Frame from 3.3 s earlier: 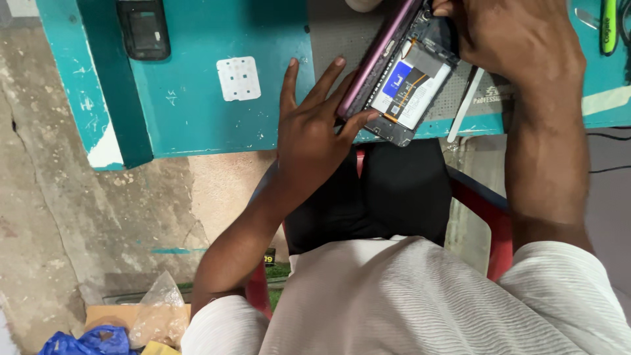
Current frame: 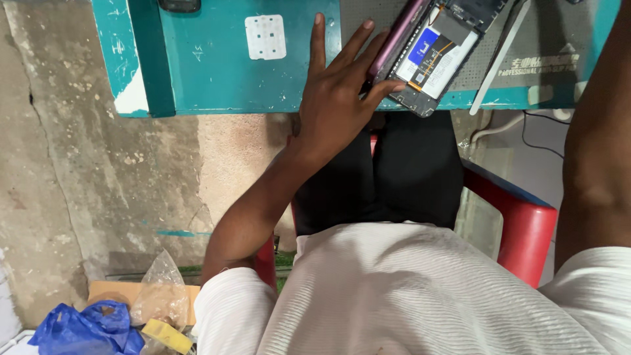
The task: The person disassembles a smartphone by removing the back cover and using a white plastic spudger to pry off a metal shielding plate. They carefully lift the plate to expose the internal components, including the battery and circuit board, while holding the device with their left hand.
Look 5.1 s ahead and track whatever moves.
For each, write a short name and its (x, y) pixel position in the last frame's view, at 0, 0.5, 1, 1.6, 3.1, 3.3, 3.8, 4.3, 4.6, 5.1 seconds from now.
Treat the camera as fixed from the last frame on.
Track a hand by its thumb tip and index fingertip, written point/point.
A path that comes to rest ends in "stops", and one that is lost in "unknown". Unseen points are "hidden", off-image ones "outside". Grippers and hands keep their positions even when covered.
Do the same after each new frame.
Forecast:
purple phone back cover: (404, 24) (409, 25) (416, 1) outside (415, 0) outside (373, 17) (190, 37) (233, 34) (243, 33)
left hand: (404, 88)/(383, 35) (404, 91)/(379, 46) (400, 87)/(378, 44) (398, 87)/(376, 44) (398, 86)/(376, 42) (396, 80)/(378, 40) (349, 56)/(335, 83) (193, 58)/(208, 50) (224, 73)/(243, 56) (255, 76)/(264, 92)

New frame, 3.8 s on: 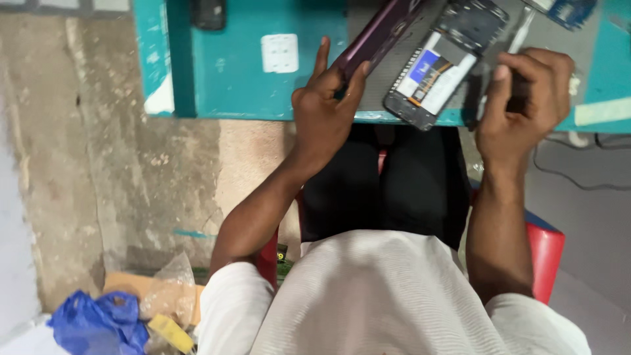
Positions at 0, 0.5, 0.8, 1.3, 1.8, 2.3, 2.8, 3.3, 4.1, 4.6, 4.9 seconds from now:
purple phone back cover: (380, 35) (225, 45) (262, 43) (271, 44) (280, 36) stops
left hand: (362, 70)/(349, 94) (227, 63)/(240, 57) (252, 77)/(269, 65) (278, 83)/(285, 99) (311, 99)/(309, 101) (354, 72)/(351, 65) (368, 55)/(366, 42) (362, 53)/(357, 32) (364, 55)/(359, 50) (287, 48)/(282, 42) (263, 54)/(261, 49)

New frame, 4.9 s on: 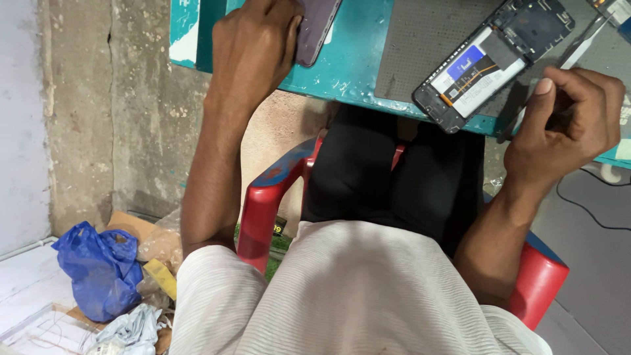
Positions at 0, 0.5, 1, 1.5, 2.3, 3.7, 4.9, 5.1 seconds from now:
opened smartphone body with exposed battery: (492, 59) (492, 59) (492, 59) (492, 59) (492, 59) (492, 59) (495, 75) (495, 72)
left hand: (294, 20)/(294, 14) (390, 44)/(387, 37) (392, 42)/(389, 39) (403, 20)/(397, 16) (416, 32)/(407, 25) (291, 24)/(291, 17) (470, 123)/(461, 46) (475, 121)/(462, 45)
right hand: (547, 84)/(546, 78) (540, 76)/(541, 76) (544, 75)/(544, 74) (547, 71)/(548, 70) (548, 75)/(548, 72) (540, 93)/(541, 84) (507, 86)/(544, 63) (501, 86)/(540, 61)

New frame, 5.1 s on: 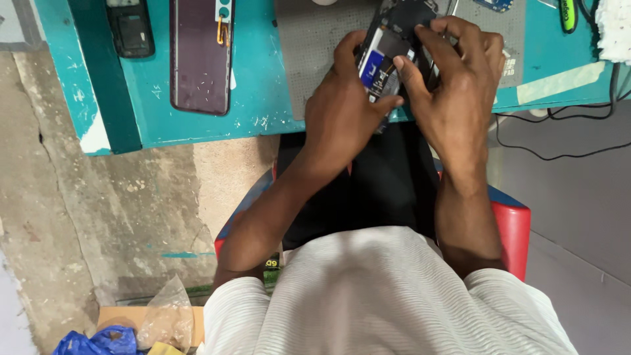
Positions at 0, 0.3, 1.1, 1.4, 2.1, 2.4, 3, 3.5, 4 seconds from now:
opened smartphone body with exposed battery: (390, 55) (385, 62) (347, 102) (347, 99) (354, 109) (351, 108) (370, 104) (359, 105) (342, 100)
left hand: (396, 101)/(355, 40) (381, 100)/(359, 66) (373, 140)/(344, 90) (374, 142)/(343, 92) (373, 150)/(352, 103) (370, 156)/(359, 118) (371, 153)/(361, 116) (366, 146)/(349, 110) (349, 139)/(335, 100)
right hand: (399, 67)/(421, 35) (396, 66)/(409, 38) (348, 87)/(351, 72) (355, 90)/(348, 53) (361, 91)/(346, 58) (343, 104)/(348, 73) (387, 173)/(405, 163) (389, 254)/(397, 239) (377, 197)/(395, 181)

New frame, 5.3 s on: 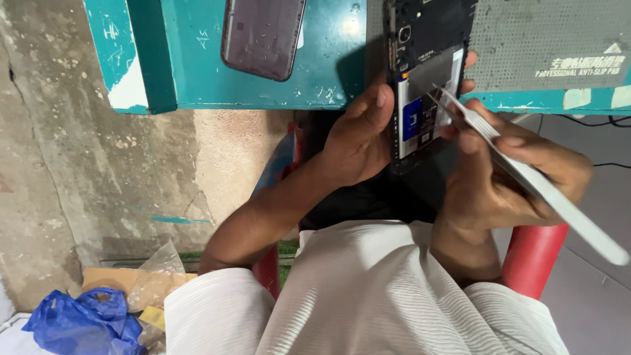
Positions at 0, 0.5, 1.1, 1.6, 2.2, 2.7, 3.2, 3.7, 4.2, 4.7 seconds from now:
opened smartphone body with exposed battery: (429, 74) (428, 78) (432, 75) (440, 79) (431, 81) (429, 83) (431, 84) (426, 76) (426, 82) (437, 91)
metal tweezers: (527, 176) (456, 167) (454, 168) (452, 177) (471, 165) (462, 160) (565, 145) (495, 220) (466, 168) (475, 158)
left hand: (381, 92)/(436, 58) (379, 91)/(427, 83) (382, 95)/(437, 79) (387, 96)/(440, 79) (378, 94)/(422, 97) (377, 91)/(428, 99) (379, 86)/(446, 77) (373, 73)/(446, 72) (377, 77)/(449, 75) (387, 82)/(449, 95)
right hand: (473, 127)/(521, 138) (417, 121)/(441, 119) (432, 131)/(437, 121) (431, 139)/(435, 134) (457, 127)/(457, 115) (451, 124)/(449, 113) (519, 143)/(530, 101) (453, 157)/(470, 129) (446, 125)/(450, 109) (456, 118)/(464, 94)

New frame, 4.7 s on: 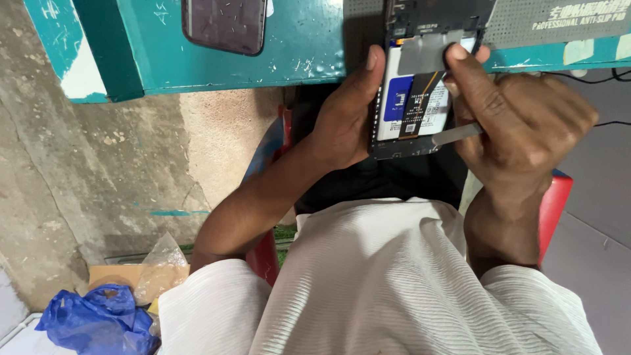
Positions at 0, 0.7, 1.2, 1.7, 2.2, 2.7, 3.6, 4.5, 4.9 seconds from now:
opened smartphone body with exposed battery: (427, 55) (424, 71) (429, 72) (431, 73) (423, 86) (420, 73) (413, 66) stops
metal tweezers: (475, 129) (490, 134) (481, 141) (483, 127) (506, 103) (550, 116) (485, 136) (477, 137) (473, 134)
left hand: (368, 49)/(442, 59) (375, 57)/(439, 85) (385, 61)/(435, 86) (403, 74)/(435, 63) (421, 87)/(427, 78) (414, 64)/(438, 62) (407, 54)/(413, 66) (404, 56)/(414, 62) (404, 54)/(415, 59)
right hand: (451, 85)/(457, 55) (447, 102)/(458, 74) (447, 97)/(465, 73) (460, 83)/(473, 72) (457, 74)/(471, 66) outside/(554, 85) (468, 113)/(483, 109) (462, 111)/(475, 107) (459, 112)/(469, 109)

